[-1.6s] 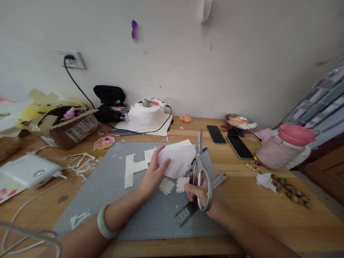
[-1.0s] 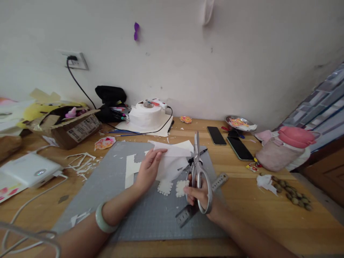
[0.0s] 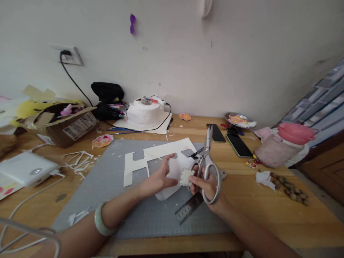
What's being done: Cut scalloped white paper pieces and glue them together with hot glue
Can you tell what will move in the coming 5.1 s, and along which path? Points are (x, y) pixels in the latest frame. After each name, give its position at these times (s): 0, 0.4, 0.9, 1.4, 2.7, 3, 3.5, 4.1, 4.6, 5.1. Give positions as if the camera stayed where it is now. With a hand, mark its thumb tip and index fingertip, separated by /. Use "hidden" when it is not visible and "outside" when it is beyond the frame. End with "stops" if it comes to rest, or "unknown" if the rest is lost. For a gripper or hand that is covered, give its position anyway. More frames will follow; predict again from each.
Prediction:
large silver scissors: (207, 159) (207, 160) (206, 158) (204, 156) (194, 154) (205, 150) (199, 148) (210, 157) (210, 158) (209, 154)
thin white tissue sheet: (173, 176) (174, 184) (175, 185) (177, 182) (163, 157) (165, 157) (166, 158) stops
scalloped white paper piece: (187, 177) (184, 178) (185, 178) (185, 185) (178, 164) (178, 165) (180, 169) (183, 166) stops
left hand: (180, 182)/(178, 157) (184, 183)/(189, 170) (185, 187)/(189, 182) (186, 188)/(185, 193) (177, 163)/(182, 167) (179, 161)/(182, 160) (184, 166)/(189, 158) (183, 162)/(191, 169) (185, 163)/(189, 163) (183, 161)/(188, 159)
right hand: (189, 176)/(195, 171) (187, 179)/(194, 172) (186, 180)/(193, 173) (185, 181)/(192, 174) (178, 166)/(183, 167) (186, 163)/(192, 163) (183, 164)/(189, 161) (188, 161)/(196, 164) (187, 161)/(193, 164) (187, 161)/(192, 160)

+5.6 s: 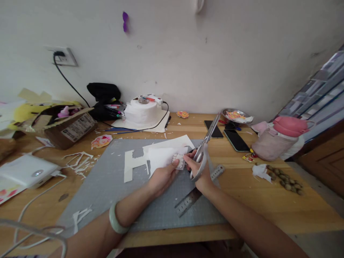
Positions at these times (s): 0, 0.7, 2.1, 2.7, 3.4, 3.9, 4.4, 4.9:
large silver scissors: (203, 146) (201, 145) (174, 158) (173, 156) (173, 159) stops
thin white tissue sheet: (162, 157) (162, 156) (136, 132) (137, 133) (147, 135) stops
scalloped white paper piece: (178, 161) (176, 160) (143, 139) (144, 140) (150, 146) stops
left hand: (180, 159)/(185, 154) (177, 157)/(180, 152) (143, 140)/(146, 132) (145, 141)/(148, 135) (151, 147)/(155, 141) (150, 148)/(154, 141) (149, 148)/(153, 141) (151, 150)/(155, 142)
right hand: (184, 156)/(191, 155) (184, 156)/(191, 156) (189, 168)/(172, 172) (188, 166)/(175, 171) (183, 174)/(173, 172) (183, 177)/(172, 172) (181, 176)/(172, 172) (183, 173)/(173, 176)

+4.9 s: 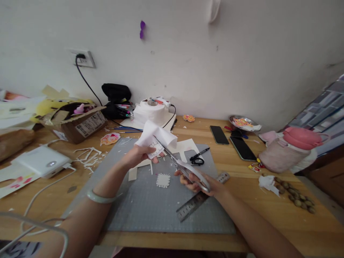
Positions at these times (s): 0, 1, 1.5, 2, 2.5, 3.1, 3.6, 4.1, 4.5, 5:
thin white tissue sheet: (155, 134) (155, 134) (155, 134) (155, 135) (155, 135) (156, 136) (152, 140) (154, 138) (159, 139) (165, 149)
scalloped white paper piece: (156, 148) (157, 150) (157, 150) (157, 150) (157, 150) (158, 152) (160, 152) (159, 146) (158, 141) (156, 142)
left hand: (157, 150)/(162, 144) (158, 151)/(162, 143) (160, 152)/(162, 147) (159, 152)/(163, 148) (159, 152)/(163, 148) (161, 154)/(164, 151) (162, 153)/(166, 149) (163, 146)/(163, 139) (160, 141)/(151, 138) (159, 144)/(159, 129)
right hand: (188, 177)/(177, 179) (187, 179)/(181, 179) (186, 178)/(180, 178) (183, 173)/(181, 177) (187, 177)/(181, 178) (185, 188)/(180, 178) (197, 175)/(181, 179) (193, 168)/(182, 175) (193, 166)/(183, 173) (195, 172)/(182, 177)

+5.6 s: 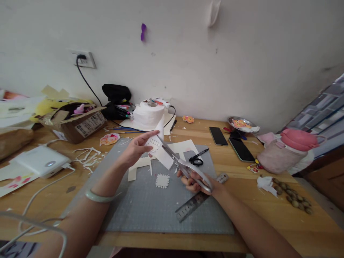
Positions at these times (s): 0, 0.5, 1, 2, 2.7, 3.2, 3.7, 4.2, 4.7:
thin white tissue sheet: (163, 149) (163, 147) (163, 147) (163, 148) (164, 147) (166, 145) (168, 144) (169, 144) (173, 146)
scalloped white paper piece: (154, 143) (153, 145) (153, 146) (153, 148) (154, 148) (155, 149) (157, 152) (158, 152) (160, 157)
left hand: (154, 149)/(158, 132) (154, 150)/(160, 134) (152, 150)/(160, 134) (155, 152)/(160, 134) (154, 153)/(161, 136) (156, 153)/(163, 139) (160, 156)/(167, 142) (158, 156)/(166, 142) (159, 160)/(169, 145)
right hand: (193, 175)/(180, 178) (189, 180)/(180, 178) (188, 178)/(180, 179) (189, 181)/(180, 179) (188, 183)/(180, 179) (189, 183)/(181, 178) (191, 183)/(180, 178) (187, 182)/(179, 178) (188, 182)/(179, 180)

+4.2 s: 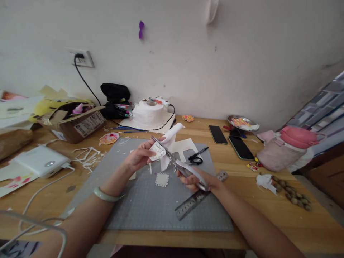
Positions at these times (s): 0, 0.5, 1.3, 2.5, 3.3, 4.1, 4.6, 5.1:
large silver scissors: (175, 162) (175, 163) (183, 156) (178, 168) (178, 168) (178, 168) (179, 164) (179, 157)
scalloped white paper piece: (157, 151) (160, 155) (146, 144) (175, 158) (179, 164) (173, 156) (164, 147) (160, 145)
left hand: (157, 154)/(165, 141) (158, 158)/(168, 144) (149, 146)/(144, 132) (179, 158)/(175, 152) (182, 159)/(180, 166) (176, 152)/(172, 153) (165, 144)/(165, 147) (163, 144)/(161, 144)
right hand: (186, 181)/(178, 177) (187, 180)/(179, 178) (188, 166)/(182, 170) (183, 164)/(182, 166) (184, 164)/(187, 169) (184, 170)/(184, 174) (188, 180)/(185, 168) (187, 168)/(177, 168)

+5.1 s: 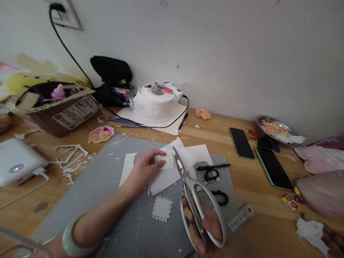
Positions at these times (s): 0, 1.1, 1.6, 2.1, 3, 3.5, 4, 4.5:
large silver scissors: (189, 183) hidden hidden (182, 188) stops
scalloped white paper piece: (164, 159) (155, 156) (151, 153) (157, 153) (158, 151) (158, 150) (156, 148) (155, 150)
left hand: (167, 161)/(165, 156) (161, 152)/(154, 151) (153, 149)/(152, 147) (166, 158)/(158, 150) (164, 155)/(153, 153) (164, 157)/(160, 147) (164, 157)/(159, 150) (165, 157)/(158, 153)

